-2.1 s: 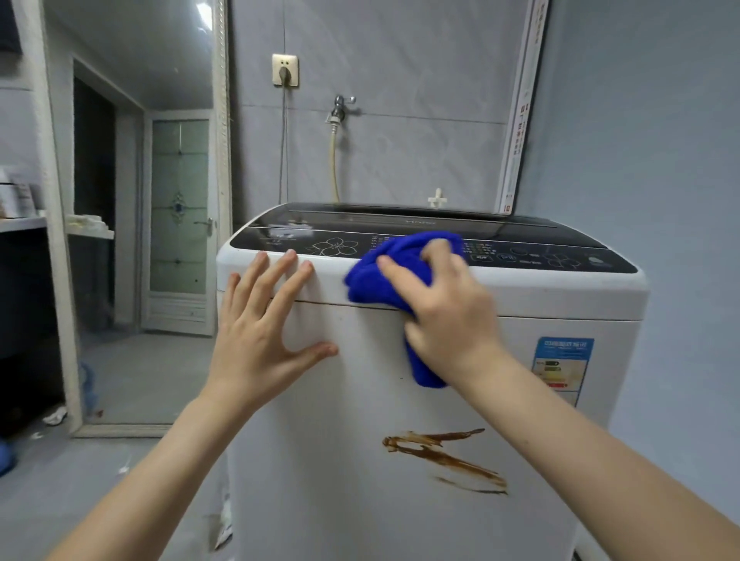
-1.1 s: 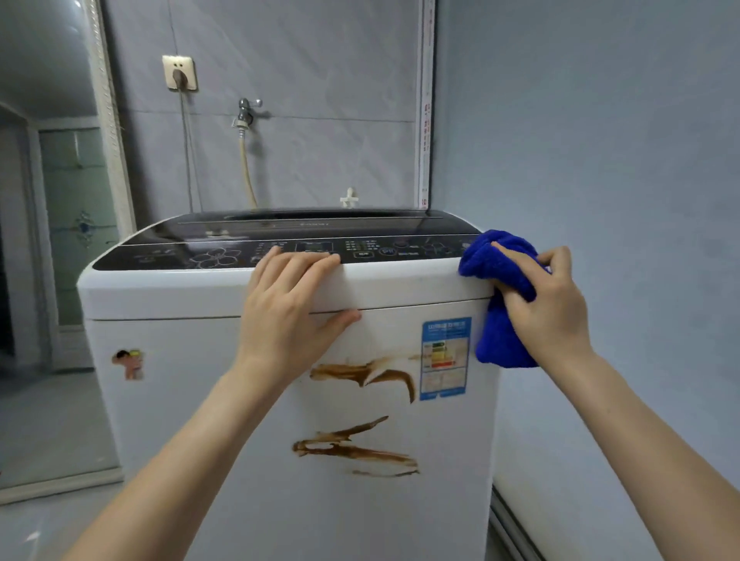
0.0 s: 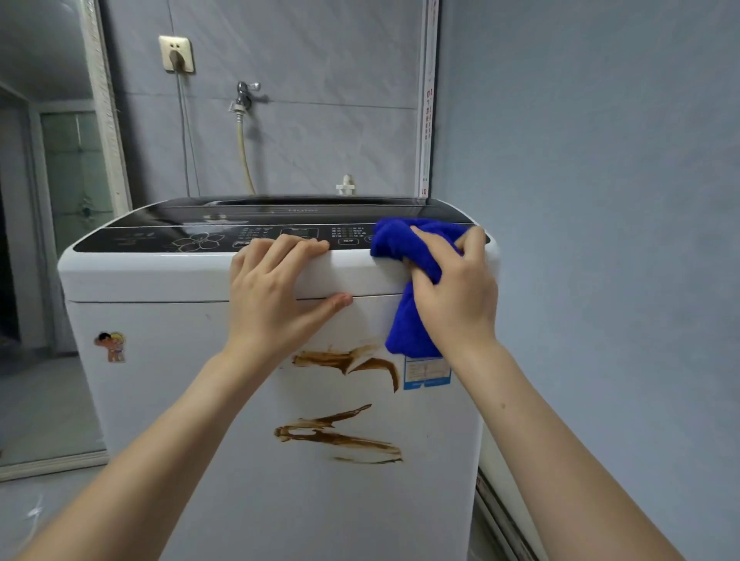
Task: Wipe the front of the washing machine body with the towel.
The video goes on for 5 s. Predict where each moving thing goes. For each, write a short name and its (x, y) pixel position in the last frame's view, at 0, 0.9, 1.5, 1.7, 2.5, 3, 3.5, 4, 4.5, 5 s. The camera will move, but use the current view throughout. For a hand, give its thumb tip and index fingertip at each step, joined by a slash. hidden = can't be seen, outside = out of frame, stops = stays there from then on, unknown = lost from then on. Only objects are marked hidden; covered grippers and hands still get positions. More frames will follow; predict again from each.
blue towel: (417, 268) (413, 272) (427, 266) (467, 298) (361, 278) (284, 278) (258, 318) (413, 378) (422, 358) (442, 386)
left hand: (351, 290)/(323, 249) (347, 293)/(323, 248) (348, 295)/(323, 246) (347, 295)/(324, 247) (332, 297)/(323, 252) (143, 310)/(133, 255) (131, 322)/(105, 254) (128, 320)/(99, 252) (259, 349)/(249, 278) (261, 351)/(251, 280)
right hand: (417, 263)/(415, 225) (413, 275)/(415, 231) (432, 236)/(438, 240) (487, 264)/(500, 251) (340, 266)/(351, 232) (258, 283)/(262, 244) (241, 331)/(230, 297) (405, 373)/(403, 338) (419, 346)/(436, 316) (436, 372)/(454, 344)

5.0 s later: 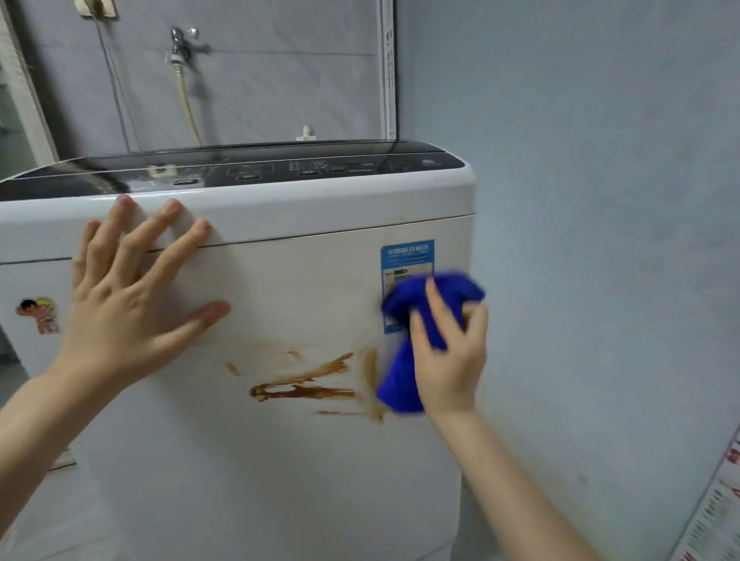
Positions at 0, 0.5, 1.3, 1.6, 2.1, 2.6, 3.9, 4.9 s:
blue towel: (424, 324) (414, 361) (396, 242) (392, 426) (379, 384) (375, 326) (330, 438) (301, 325)
left hand: (221, 303)/(199, 223) (220, 303)/(197, 223) (209, 331)/(188, 273) (206, 359)/(187, 313) (206, 378)/(181, 338) (225, 431)/(169, 393) (218, 484)/(163, 445) (216, 491)/(163, 446)
right hand: (417, 311)/(434, 279) (410, 348)/(425, 318) (387, 232)/(402, 197) (386, 421)/(395, 392) (367, 390)/(368, 362) (357, 332)/(357, 302) (320, 453)/(301, 437) (287, 328)/(276, 296)

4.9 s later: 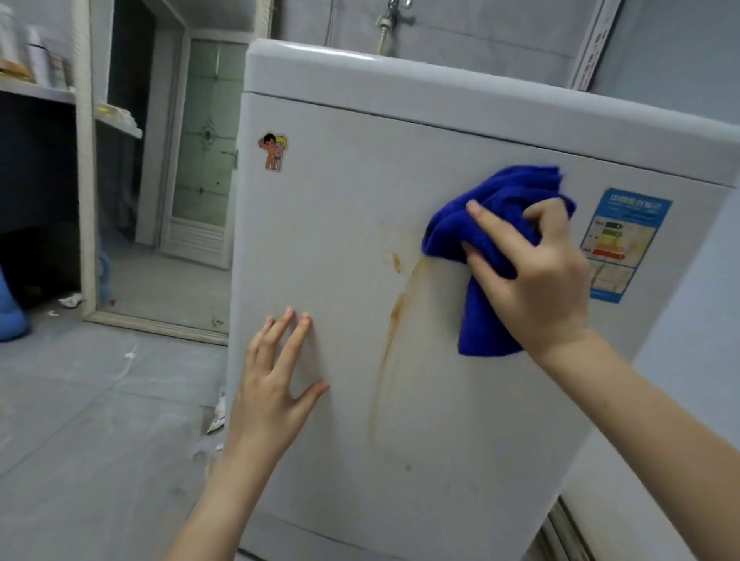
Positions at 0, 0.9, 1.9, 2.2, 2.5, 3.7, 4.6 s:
blue towel: (491, 237) (387, 416) (427, 198) (357, 399) (423, 160) (355, 156) (350, 302)
left hand: (324, 380)/(301, 316) (315, 349)/(276, 287) (309, 354)/(265, 288) (293, 360)/(260, 292) (294, 355)/(255, 280) (261, 365)/(228, 295) (331, 353)/(336, 305)
right hand: (473, 237)/(481, 197) (378, 423)/(359, 416) (408, 196)/(410, 155) (355, 404)/(336, 396) (403, 159)/(406, 113) (338, 159)/(337, 121) (345, 301)/(345, 254)

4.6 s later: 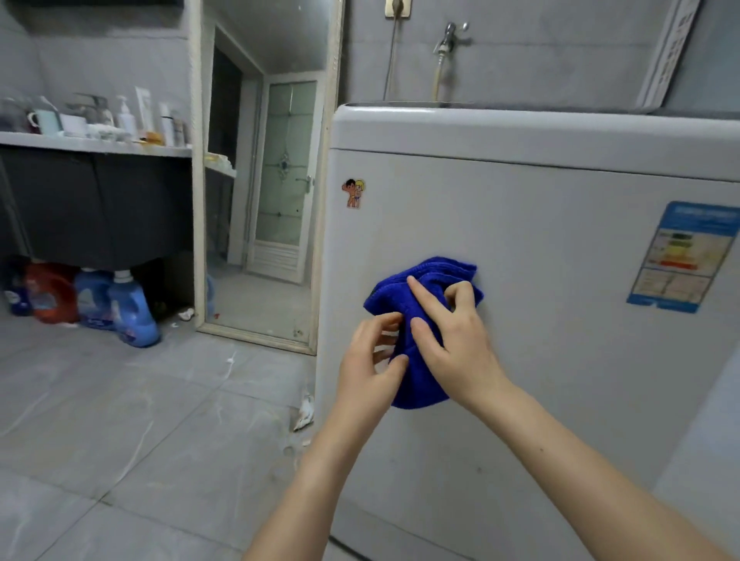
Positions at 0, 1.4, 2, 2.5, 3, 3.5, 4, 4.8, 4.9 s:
blue towel: (420, 315) (355, 421) (346, 442) (342, 396) (389, 381) (420, 420) (413, 501) (506, 471) (550, 417)
left hand: (405, 358)/(408, 317) (320, 374)/(318, 350) (314, 435)/(316, 399) (309, 470)/(314, 417) (332, 468)/(314, 414) (349, 460)/(316, 401) (355, 454)/(324, 393) (407, 450)/(403, 406) (436, 439)/(434, 397)
right hand: (415, 314)/(414, 273) (363, 426)/(347, 419) (354, 447)/(341, 439) (348, 403)/(332, 389) (388, 385)/(378, 367) (421, 419)/(405, 405) (420, 498)/(411, 498) (507, 467)/(490, 456) (539, 416)/(534, 396)

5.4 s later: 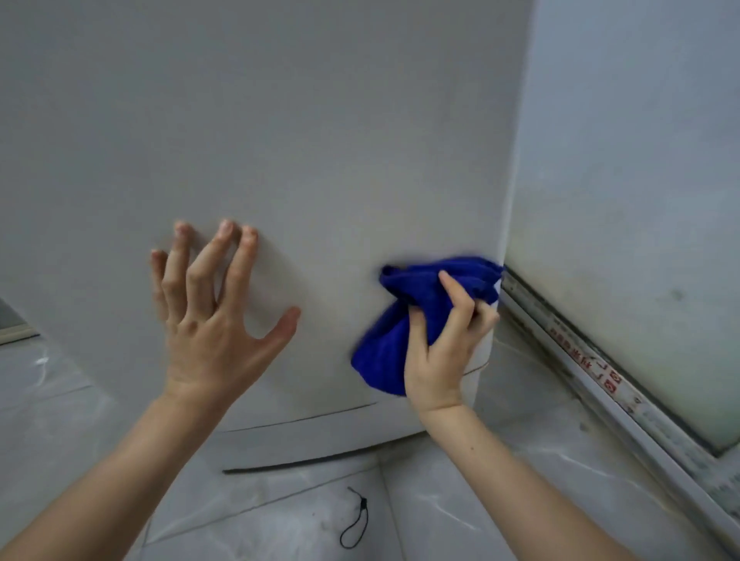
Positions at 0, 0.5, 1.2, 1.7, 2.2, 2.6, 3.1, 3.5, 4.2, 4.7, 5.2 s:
blue towel: (422, 310) (442, 363) (387, 52) (366, 262) (298, 290) (256, 205) (245, 366) (223, 300) (150, 59) (230, 198) (230, 195)
left hand: (290, 296)/(242, 231) (296, 236)/(243, 127) (223, 213)/(161, 97) (139, 221)/(131, 240) (69, 232)/outside (75, 249)/outside (81, 253)/(1, 176) (86, 243)/(13, 157) (81, 221)/(9, 138) (84, 225)/(8, 136) (86, 230)/(10, 138)
right hand: (416, 300)/(442, 271) (436, 349)/(464, 326) (370, 80)/outside (367, 275)/(348, 224) (285, 304)/(267, 306) (226, 215)/(219, 175) (236, 353)/(216, 343) (196, 288)/(204, 222) (153, 74)/outside (183, 163)/(177, 119) (235, 178)/(221, 130)

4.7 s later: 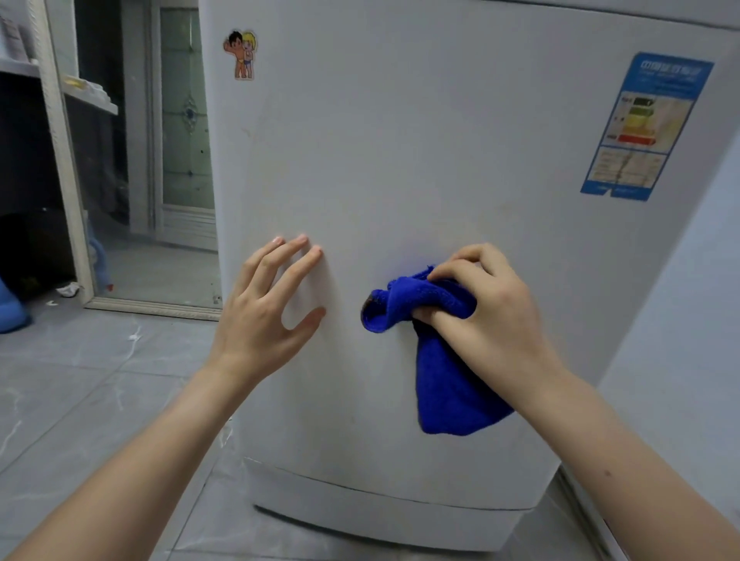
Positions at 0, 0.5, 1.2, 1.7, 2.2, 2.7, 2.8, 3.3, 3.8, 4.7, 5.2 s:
blue towel: (439, 338) (425, 325) (422, 319) (439, 274) (395, 404) (356, 414) (354, 428) (344, 360) (362, 130) (295, 223) (293, 405)
left hand: (318, 305)/(309, 247) (318, 308)/(311, 249) (319, 310)/(311, 248) (320, 309)/(312, 249) (292, 317)/(284, 260) (269, 326)/(250, 273) (266, 329)/(248, 276) (258, 330)/(239, 274) (243, 296)/(205, 229) (224, 337)/(212, 280) (216, 355)/(221, 298)
right hand: (417, 306)/(427, 285) (434, 318)/(434, 285) (412, 302)/(430, 273) (410, 249)/(443, 227) (359, 393)/(362, 383) (319, 405)/(316, 403) (321, 423)/(318, 429) (307, 356)/(306, 348) (302, 109)/(317, 88) (245, 216)/(262, 207) (266, 408)/(264, 413)

